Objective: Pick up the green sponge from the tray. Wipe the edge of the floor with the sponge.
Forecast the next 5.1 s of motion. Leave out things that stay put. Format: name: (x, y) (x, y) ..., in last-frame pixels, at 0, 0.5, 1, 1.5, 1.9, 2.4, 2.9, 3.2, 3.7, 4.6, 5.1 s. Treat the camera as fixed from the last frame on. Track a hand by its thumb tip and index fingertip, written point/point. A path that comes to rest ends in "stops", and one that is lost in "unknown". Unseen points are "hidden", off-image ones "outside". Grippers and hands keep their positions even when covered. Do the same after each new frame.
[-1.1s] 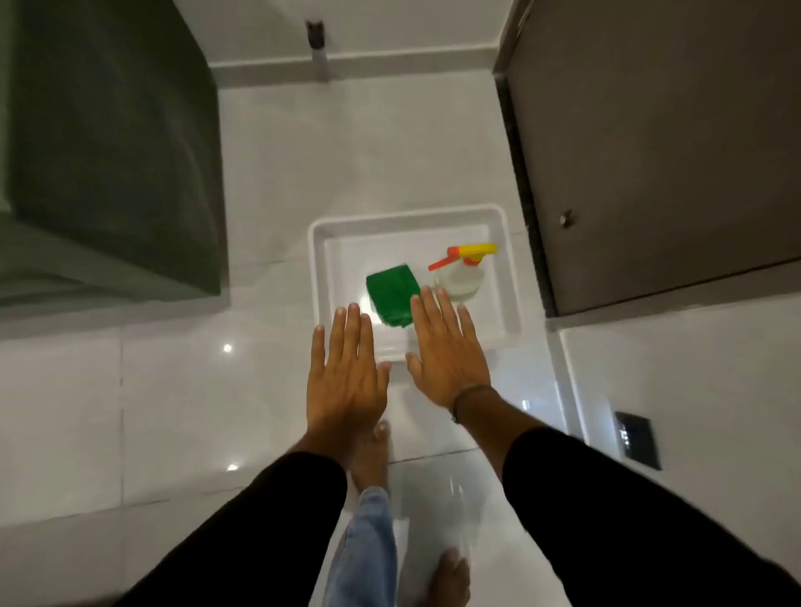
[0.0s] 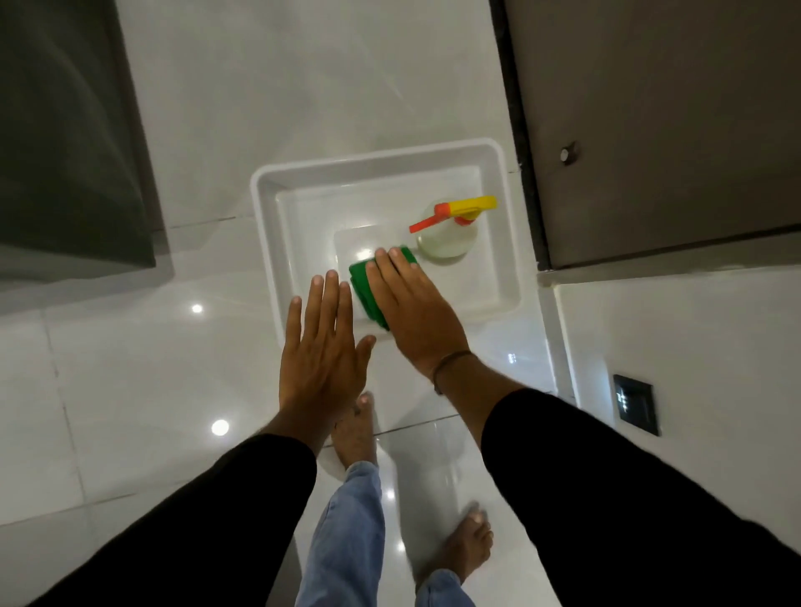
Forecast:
green sponge: (383, 285) (523, 453) (522, 400) (525, 349) (528, 346) (531, 336) (541, 370) (548, 410) (551, 422) (548, 404) (540, 361)
left hand: (370, 333)/(339, 287) (481, 464)/(454, 413) (490, 401)/(480, 367) (482, 363)/(478, 334) stops
right hand: (395, 305)/(385, 263) (515, 471)/(514, 424) (526, 407)/(517, 377) (511, 366)/(521, 332) (501, 342)/(520, 320) (514, 335)/(526, 315) (526, 375)/(537, 350) (529, 417)/(545, 397) (533, 426)/(545, 404) (538, 412)/(543, 383) (534, 370)/(537, 340)

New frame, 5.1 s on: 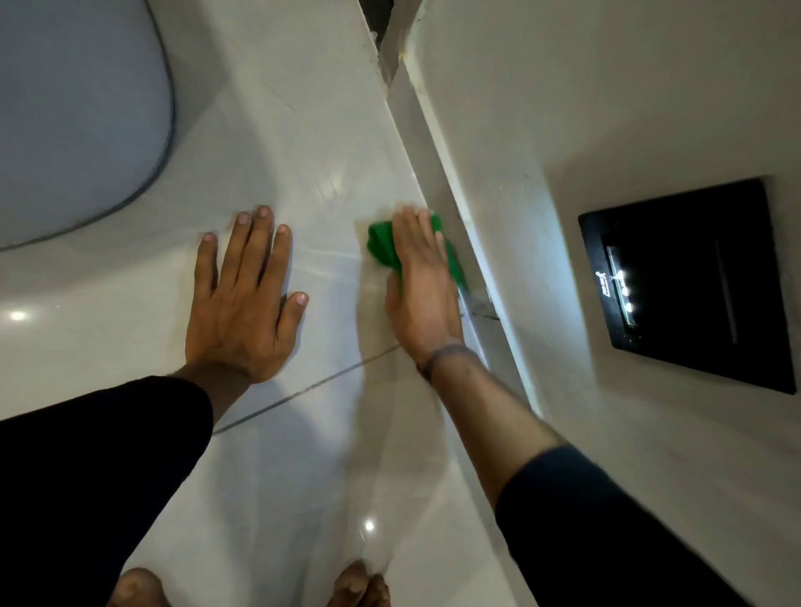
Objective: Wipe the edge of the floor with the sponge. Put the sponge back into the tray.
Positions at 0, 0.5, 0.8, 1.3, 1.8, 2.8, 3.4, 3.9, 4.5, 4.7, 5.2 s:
green sponge: (414, 254) (416, 260) (434, 304) (391, 201) (479, 417) (397, 215) (413, 257) (465, 390) (382, 537) hidden hidden
left hand: (291, 289)/(269, 224) (292, 291)/(270, 226) (291, 290)/(269, 225) (293, 291)/(270, 227) (291, 290)/(269, 225) (292, 288)/(270, 225) (293, 291)/(271, 226) (294, 292)/(272, 227) outside unknown
right hand: (416, 280)/(408, 214) (411, 274)/(402, 210) (427, 326)/(425, 268) (391, 219)/(383, 156) (455, 434)/(468, 385) (396, 236)/(392, 172) (414, 275)/(404, 212) (448, 401)/(457, 350) (391, 588)/(370, 452) unknown

